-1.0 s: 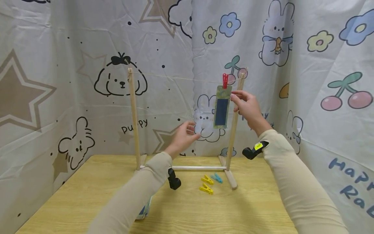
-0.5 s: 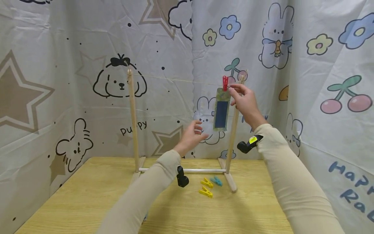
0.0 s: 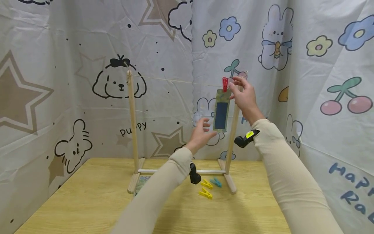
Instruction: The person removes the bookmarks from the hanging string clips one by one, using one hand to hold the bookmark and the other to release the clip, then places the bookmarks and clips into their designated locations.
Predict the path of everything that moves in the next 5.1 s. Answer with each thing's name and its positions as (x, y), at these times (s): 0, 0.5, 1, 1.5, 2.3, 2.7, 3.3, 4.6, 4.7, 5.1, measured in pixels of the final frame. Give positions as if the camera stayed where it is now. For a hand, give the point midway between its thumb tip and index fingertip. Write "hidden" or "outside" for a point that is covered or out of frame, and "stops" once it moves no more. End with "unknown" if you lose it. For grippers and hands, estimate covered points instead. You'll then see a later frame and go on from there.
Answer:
green and navy bookmark: (221, 111) (220, 111) (221, 112) (221, 113) (218, 110) (217, 109) (216, 109) (207, 120) (206, 121) (201, 126)
red clothespin: (225, 84) (224, 84) (224, 84) (225, 84) (227, 84) (229, 81) (228, 80) (226, 96) (226, 97) (224, 101)
left hand: (212, 125) (216, 122) (216, 121) (215, 122) (213, 120) (211, 119) (210, 120) (201, 130) (200, 131) (196, 136)
right hand: (230, 81) (226, 79) (223, 77) (224, 80) (229, 80) (232, 78) (232, 76) (226, 90) (225, 91) (223, 95)

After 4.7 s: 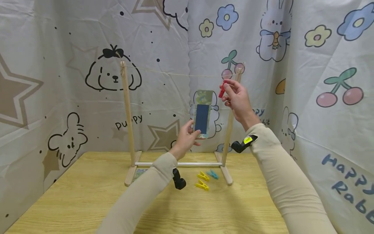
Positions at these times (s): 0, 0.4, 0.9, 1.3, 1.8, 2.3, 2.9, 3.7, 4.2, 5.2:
green and navy bookmark: (202, 114) (197, 119) (189, 124) (184, 129) (177, 136) (171, 140) (163, 155) (143, 170) (139, 180) (136, 191)
red clothespin: (223, 90) (221, 94) (221, 104) (220, 115) (220, 123) (219, 126) (219, 140) (214, 164) (214, 174) (215, 178)
left hand: (197, 124) (192, 130) (184, 135) (182, 142) (174, 147) (168, 151) (160, 164) (142, 181) (136, 189) (132, 196)
right hand: (222, 84) (220, 88) (218, 98) (217, 109) (216, 116) (216, 121) (215, 133) (210, 156) (209, 166) (210, 176)

